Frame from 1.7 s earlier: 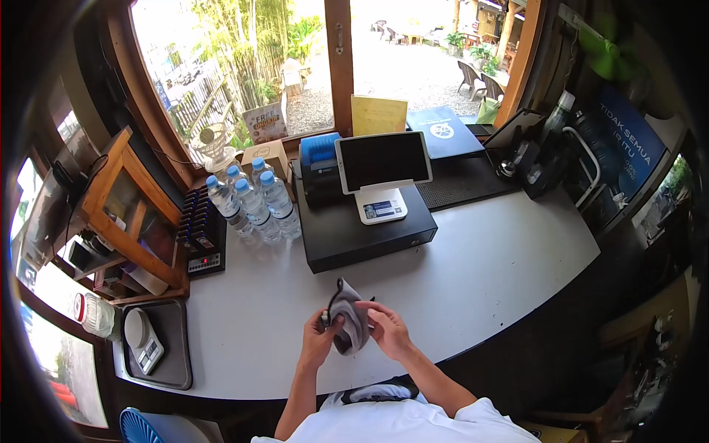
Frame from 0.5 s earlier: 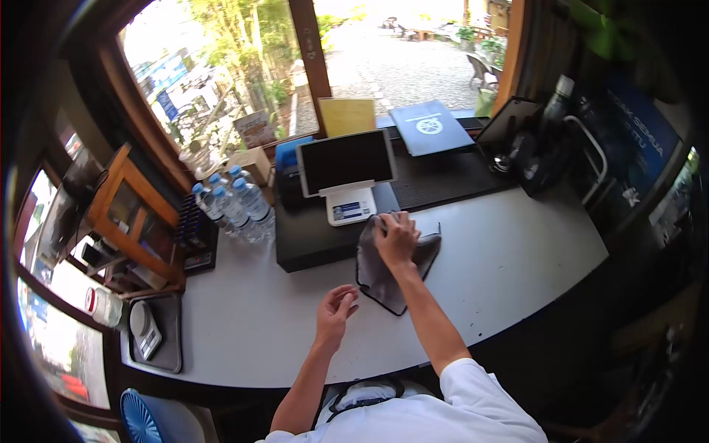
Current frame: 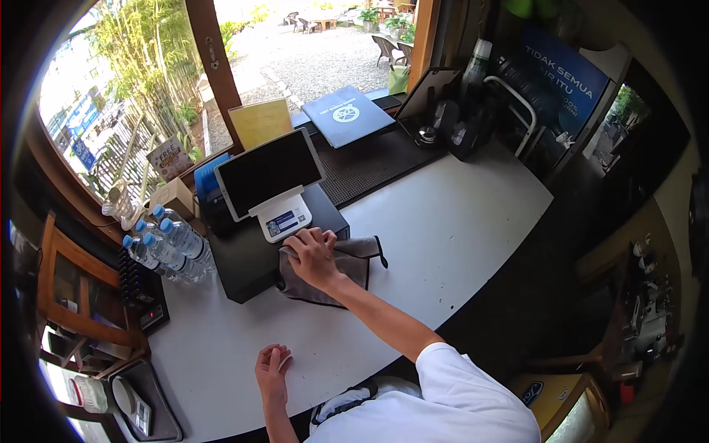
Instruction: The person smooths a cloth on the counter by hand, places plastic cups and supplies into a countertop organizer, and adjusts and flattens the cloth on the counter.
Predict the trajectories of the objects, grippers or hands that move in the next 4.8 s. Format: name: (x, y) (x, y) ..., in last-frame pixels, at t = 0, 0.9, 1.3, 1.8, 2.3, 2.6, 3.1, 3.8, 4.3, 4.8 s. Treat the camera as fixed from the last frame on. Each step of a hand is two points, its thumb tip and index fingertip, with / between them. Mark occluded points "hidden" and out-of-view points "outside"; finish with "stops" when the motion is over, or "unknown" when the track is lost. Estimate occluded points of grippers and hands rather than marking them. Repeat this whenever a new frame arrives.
gray cloth with black trim: (328, 269) (277, 385) (267, 369) (235, 368) (267, 374) (237, 387) (279, 379) (228, 385) (200, 388) (204, 382)
left hand: (275, 349)/(277, 346) (256, 392)/(242, 384) (278, 365)/(257, 351) (263, 362)/(234, 347) (295, 374)/(264, 356) (256, 375)/(226, 371) (314, 372)/(282, 360) (249, 380)/(221, 375) (221, 381)/(196, 371) (225, 380)/(199, 366)
right hand: (292, 246)/(293, 240) (271, 364)/(254, 334) (278, 351)/(265, 329) (267, 365)/(259, 354) (285, 372)/(277, 365) (304, 370)/(296, 362) (319, 365)/(311, 359) (292, 372)/(285, 365) (246, 386)/(242, 378) (222, 382)/(220, 367)

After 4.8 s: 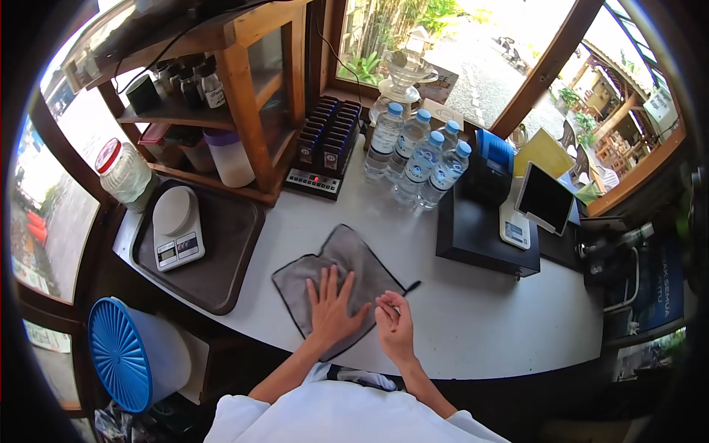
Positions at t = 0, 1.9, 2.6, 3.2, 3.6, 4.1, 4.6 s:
gray cloth with black trim: (337, 290) hidden (332, 307) (368, 263) (346, 308) (312, 319) (375, 319)

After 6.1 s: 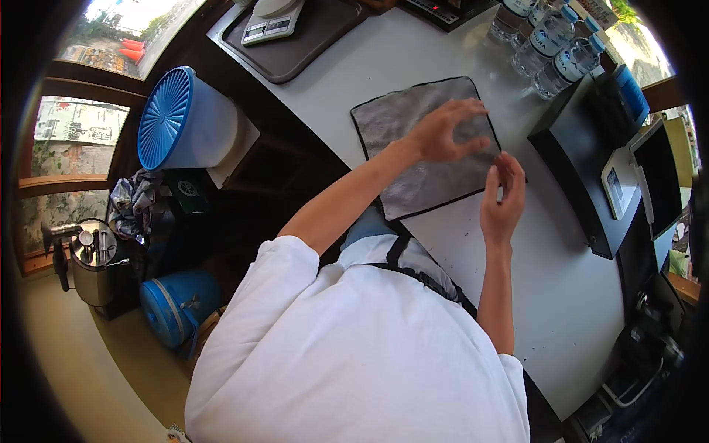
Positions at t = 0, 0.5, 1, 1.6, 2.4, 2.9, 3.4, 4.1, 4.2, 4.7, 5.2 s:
gray cloth with black trim: (427, 144) (432, 108) (398, 106) (401, 88) (399, 79) (408, 81) (370, 102) (499, 193) (502, 171) (532, 317) (562, 303)
left hand: (482, 148)/(486, 116) (329, 204)/(347, 209) (337, 125)/(341, 127) (279, 97)/(284, 99) (281, 106)/(285, 108) (289, 117)/(289, 121) (402, 110)/(378, 73) (511, 219)/(526, 173) (524, 207)/(531, 157) (519, 325)/(540, 316) (479, 239)/(489, 222)
right hand: (488, 171)/(497, 154) (418, 118)/(445, 86) (379, 126)/(413, 83) (392, 86)/(426, 52) (380, 76)/(409, 46) (389, 72)/(424, 49) (413, 134)/(427, 111) (515, 275)/(525, 266) (521, 287)/(531, 279) (546, 306)/(558, 300) (556, 271)/(582, 276)

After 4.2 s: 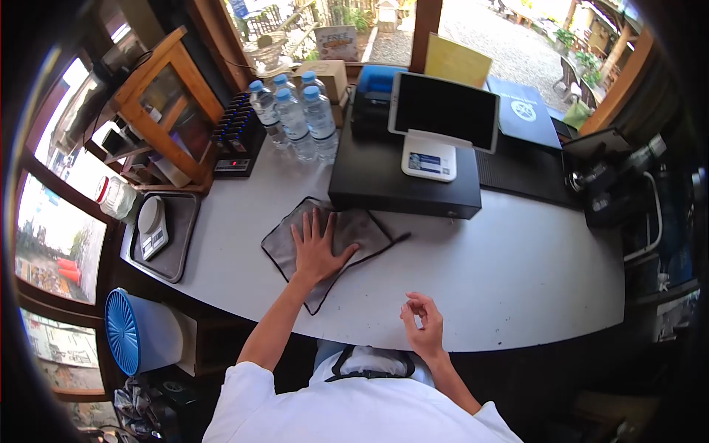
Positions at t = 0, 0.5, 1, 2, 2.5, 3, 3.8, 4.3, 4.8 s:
gray cloth with black trim: (321, 248) (447, 317) (475, 279) (282, 246) (221, 292) (220, 287) (273, 246) (275, 224) (317, 267)
left hand: (362, 254)/(340, 217) (446, 331)/(456, 309) (340, 305)/(334, 290) (219, 310)/(211, 302) (197, 315)/(190, 312) (223, 289)/(214, 272) (295, 248)/(292, 212) (308, 233)/(299, 201) (273, 280)/(270, 271)
right hand: (404, 309)/(407, 296) (451, 299)/(461, 283) (445, 265)/(477, 243) (255, 253)/(267, 220) (215, 304)/(202, 276) (226, 292)/(216, 274) (286, 298)/(278, 294) (338, 294)/(331, 289) (288, 257)/(301, 226)

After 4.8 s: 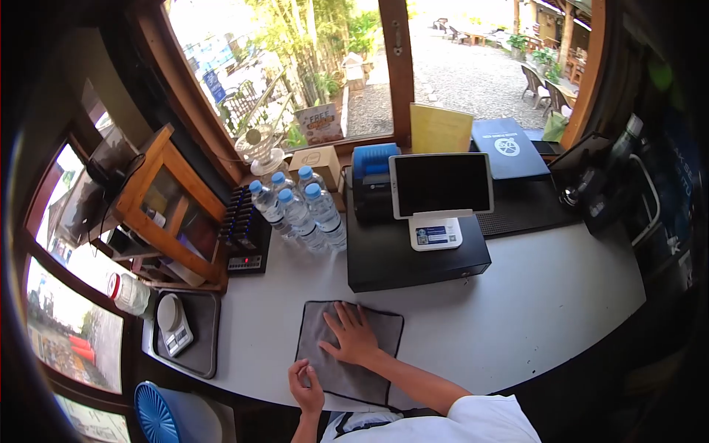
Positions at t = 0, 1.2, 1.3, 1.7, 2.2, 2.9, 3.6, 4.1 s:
gray cloth with black trim: (350, 350) (292, 341) (300, 335) (298, 324) (267, 318) (268, 356) (301, 368) (334, 365)
left hand: (311, 369)/(306, 361) (248, 369)/(246, 365) (244, 370)/(241, 366) (230, 369)/(227, 365) (222, 368)/(219, 365) (217, 366)/(214, 363) (256, 374)/(252, 369) (298, 387)/(293, 380)
right hand: (321, 347)/(327, 316) (278, 340)/(274, 315) (281, 329)/(282, 305) (285, 321)/(294, 295) (257, 321)/(255, 293) (259, 357)/(250, 329) (290, 368)/(282, 352) (320, 367)/(317, 347)

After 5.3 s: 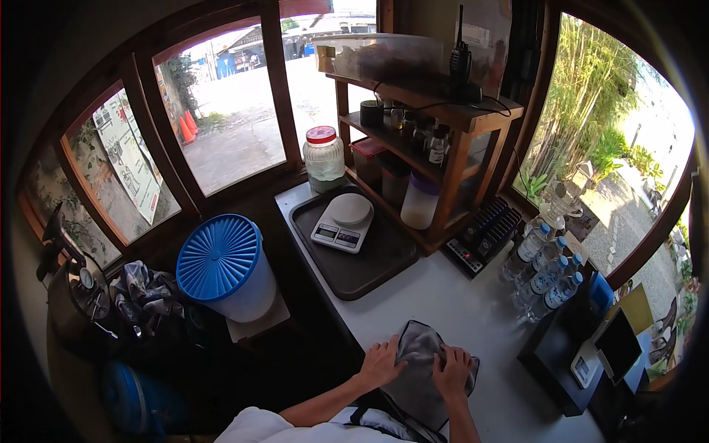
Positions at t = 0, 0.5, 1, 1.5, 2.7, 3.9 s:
gray cloth with black trim: (428, 372) (460, 352) (446, 328) (444, 358) (463, 312) (464, 283)
left hand: (405, 364)/(396, 339) (405, 360)/(402, 345) (381, 372)/(380, 366) (389, 368)/(388, 363) (410, 288)/(413, 282) (398, 291)/(400, 287)
right hand: (433, 359)/(442, 348) (447, 352)/(464, 336) (420, 340)/(442, 311) (429, 361)/(439, 341) (477, 304)/(486, 307) (461, 296)/(470, 293)

